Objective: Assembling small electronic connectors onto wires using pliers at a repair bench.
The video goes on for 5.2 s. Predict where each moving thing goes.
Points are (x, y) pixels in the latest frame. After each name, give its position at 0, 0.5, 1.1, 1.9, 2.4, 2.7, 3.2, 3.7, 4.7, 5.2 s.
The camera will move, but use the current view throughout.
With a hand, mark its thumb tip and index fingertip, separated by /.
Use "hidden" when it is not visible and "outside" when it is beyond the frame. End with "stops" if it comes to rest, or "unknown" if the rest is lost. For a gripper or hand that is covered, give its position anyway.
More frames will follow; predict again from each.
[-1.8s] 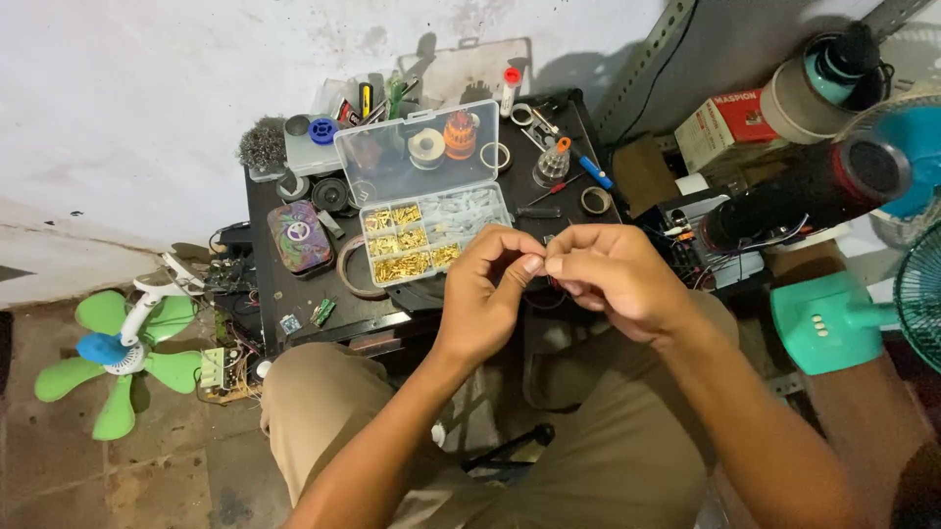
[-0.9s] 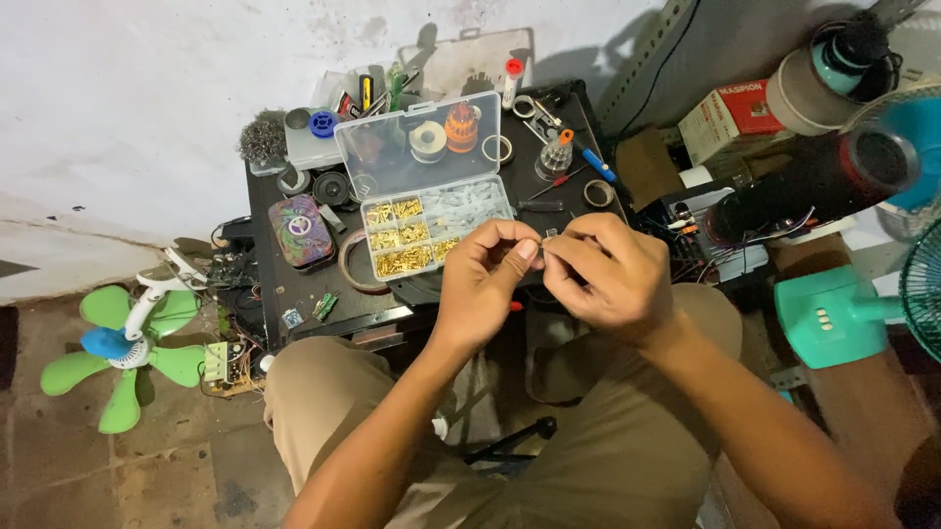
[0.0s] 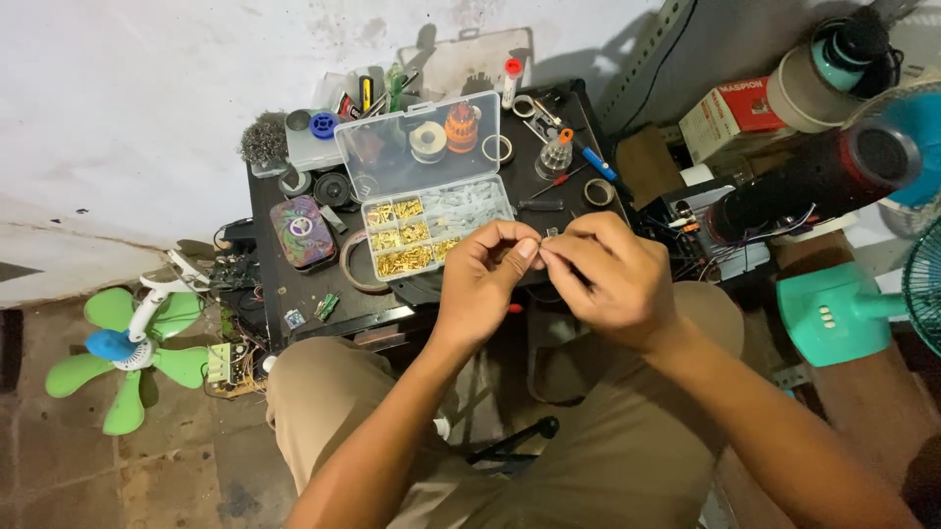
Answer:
thin black wire with red clip: (538, 256) (547, 246) (551, 259) (382, 210) (361, 203) (358, 197) (356, 185) (366, 179) (326, 179) (324, 174)
left hand: (531, 241)/(536, 240) (542, 252)/(537, 224) (546, 264)/(548, 263) (385, 208)/(386, 207) (369, 209)/(367, 205) (361, 200)/(361, 201) (361, 187)/(363, 193) (364, 181)/(370, 185) (315, 175)/(325, 176) (314, 173)/(322, 174)
right hand: (551, 239)/(546, 250) (560, 237)/(553, 230) (562, 238)/(559, 252) (603, 211)/(601, 210) (546, 221)/(544, 217) (481, 200)/(475, 199) (512, 490)/(511, 479) (292, 390)/(300, 380) (417, 190)/(415, 198) (411, 198)/(419, 209)

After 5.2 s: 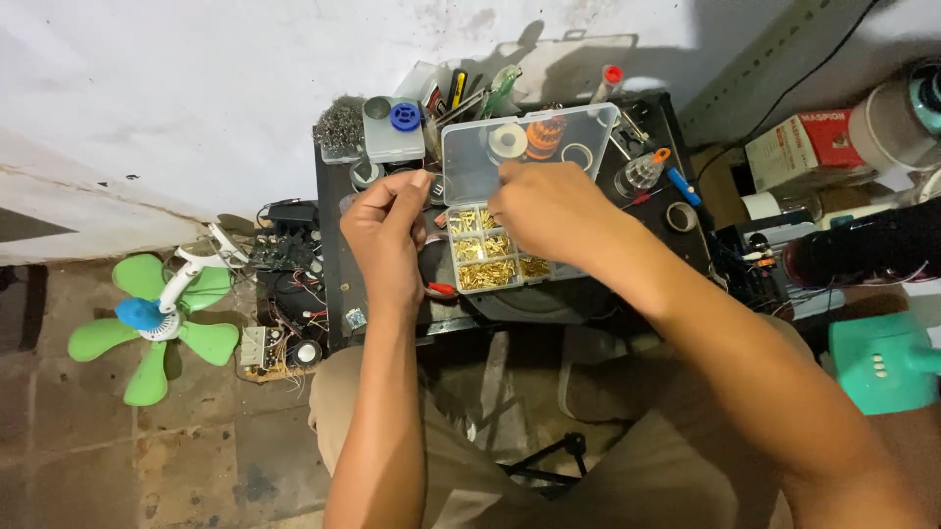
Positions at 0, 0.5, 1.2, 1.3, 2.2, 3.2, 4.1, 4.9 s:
thin black wire with red clip: (431, 179) (432, 180) (457, 187) (462, 186) (611, 228) (585, 227) (579, 230) (582, 235)
small gold crimp connector: hidden hidden (486, 218) (490, 214) (606, 223) (593, 225) (584, 231) (589, 236)
left hand: (421, 178)/(427, 179) (424, 179)/(431, 179) (457, 189)/(456, 184) (464, 191)/(462, 184) (608, 235)/(610, 224) (585, 228)/(584, 222) (576, 230)/(576, 227) (582, 235)/(585, 231)
right hand: (505, 211)/(511, 223) (491, 198)/(497, 212) (496, 216)/(499, 219) (501, 212)/(494, 215) (621, 223)/(611, 217) (609, 225)/(599, 219) (598, 231)/(589, 226) (597, 232)/(593, 232)

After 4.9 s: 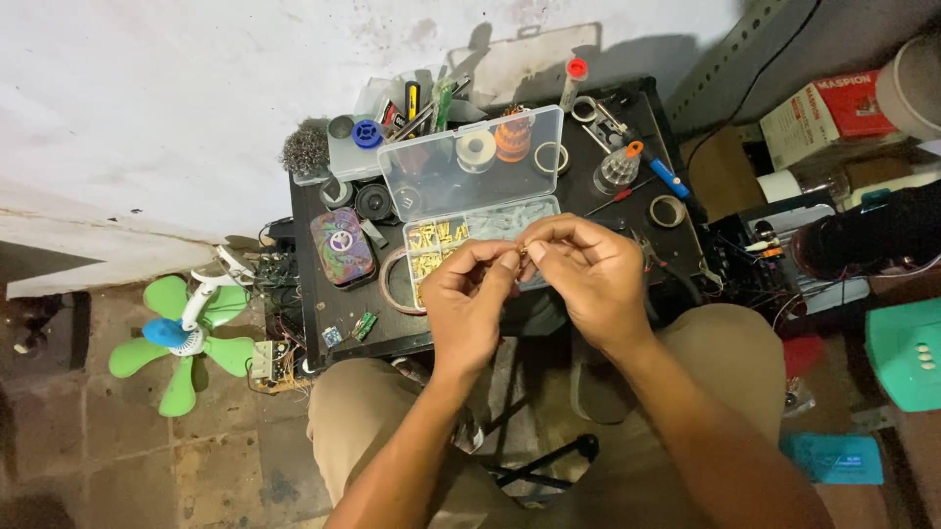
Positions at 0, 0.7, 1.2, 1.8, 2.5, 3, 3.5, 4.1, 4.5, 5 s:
thin black wire with red clip: (515, 251) (513, 250) (510, 249) (517, 243) (519, 243) (524, 265) (547, 272) (570, 253) (563, 256) (579, 238)
small gold crimp connector: (523, 251) (520, 249) (519, 247) (550, 246) (520, 287) (522, 296) (560, 292) (579, 275) (566, 273) (536, 256)
left hand: (514, 252)/(518, 247) (513, 253)/(516, 251) (506, 252)/(512, 250) (508, 244)/(510, 236) (515, 246)/(516, 232) (528, 254)/(518, 238) (538, 274)/(524, 268) (516, 260)/(518, 236) (568, 279)/(560, 266) (532, 262)/(526, 242)
right hand: (532, 247)/(527, 247) (528, 247)/(522, 246) (528, 243)/(519, 239) (560, 237)/(557, 238) (523, 280)/(521, 278) (526, 291)/(527, 294) (564, 285)/(566, 288) (590, 269)/(582, 271) (574, 272)/(566, 269) (590, 248)/(586, 225)

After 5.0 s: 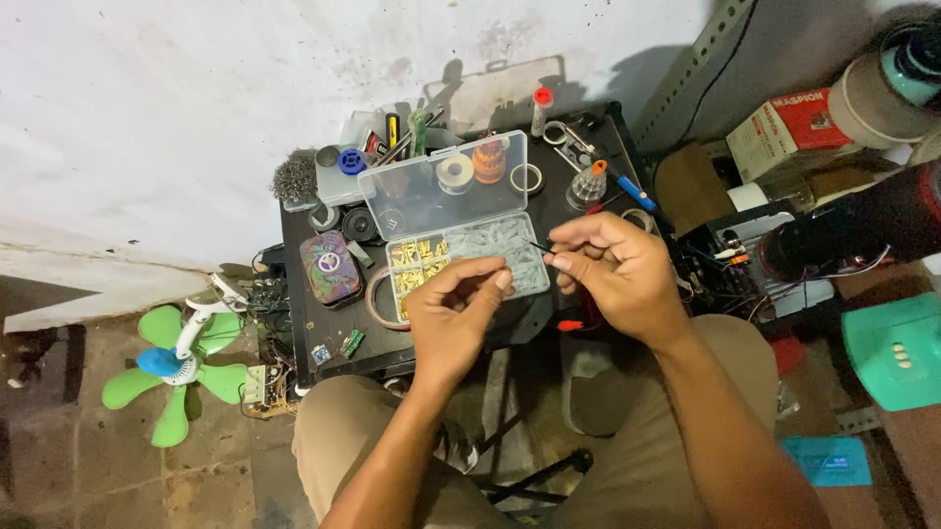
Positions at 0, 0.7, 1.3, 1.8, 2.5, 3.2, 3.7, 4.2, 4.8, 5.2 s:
thin black wire with red clip: (547, 251) (531, 263) (525, 262) (519, 267) (515, 270) (509, 275) (508, 276) (511, 275) (509, 275) (517, 273)
right hand: (557, 259)/(553, 238) (531, 265)/(530, 256) (528, 265)/(523, 257) (519, 270)/(518, 258) (519, 272)/(513, 260) (513, 281)/(507, 267) (510, 279)/(508, 267) (511, 278)/(507, 269) (511, 275)/(508, 269) (519, 276)/(516, 271)

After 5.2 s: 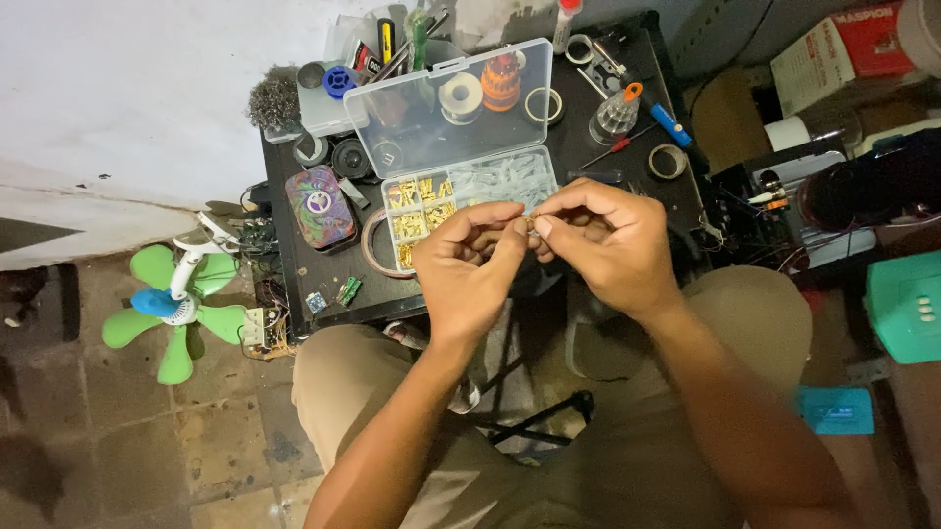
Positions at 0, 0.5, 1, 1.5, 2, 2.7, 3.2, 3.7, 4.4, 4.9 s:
left hand: (518, 223)/(513, 205) (523, 226)/(527, 213) (527, 230)/(533, 224) (520, 235)/(527, 236) (516, 236)/(527, 236) (521, 234)/(532, 227) (516, 234)/(528, 234) (517, 231)/(528, 229) stops

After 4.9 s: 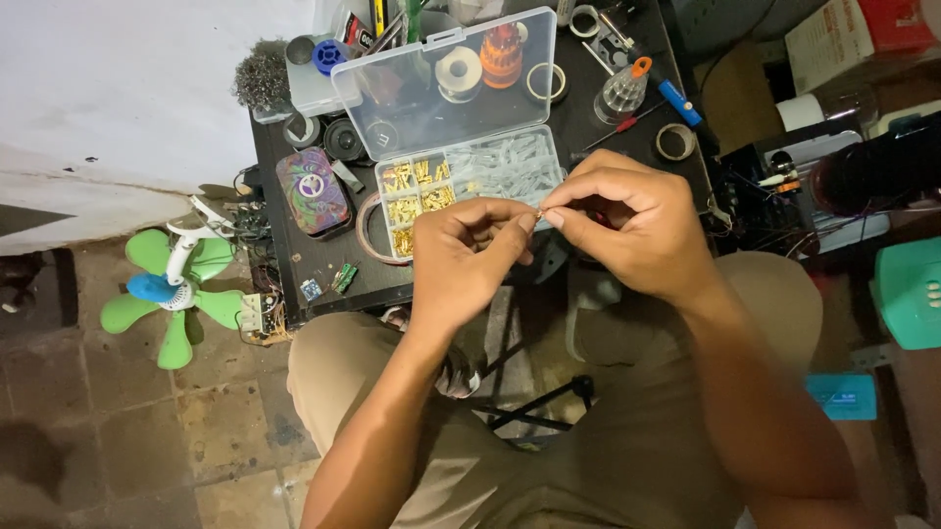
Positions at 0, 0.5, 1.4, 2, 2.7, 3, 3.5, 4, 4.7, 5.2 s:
thin black wire with red clip: (544, 212) (542, 212) (540, 210) (555, 195) (552, 201) (551, 201) (550, 202) (547, 205) (542, 208) (568, 188)
left hand: (525, 217)/(534, 211) (523, 216)/(534, 210) (518, 214)/(532, 210) (511, 204)/(523, 199) (523, 211)/(530, 206) (524, 210)/(531, 204) (525, 210)/(532, 204) (521, 212)/(529, 209) (513, 214)/(524, 211) (518, 208)/(528, 202)
right hand: (547, 209)/(543, 207) (545, 208)/(538, 203) (542, 210)/(537, 200) (560, 199)/(562, 188) (552, 199)/(557, 199) (552, 200)/(557, 200) (551, 194)/(554, 200) (548, 198)/(549, 202) (545, 208)/(546, 210) (570, 191)/(573, 184)

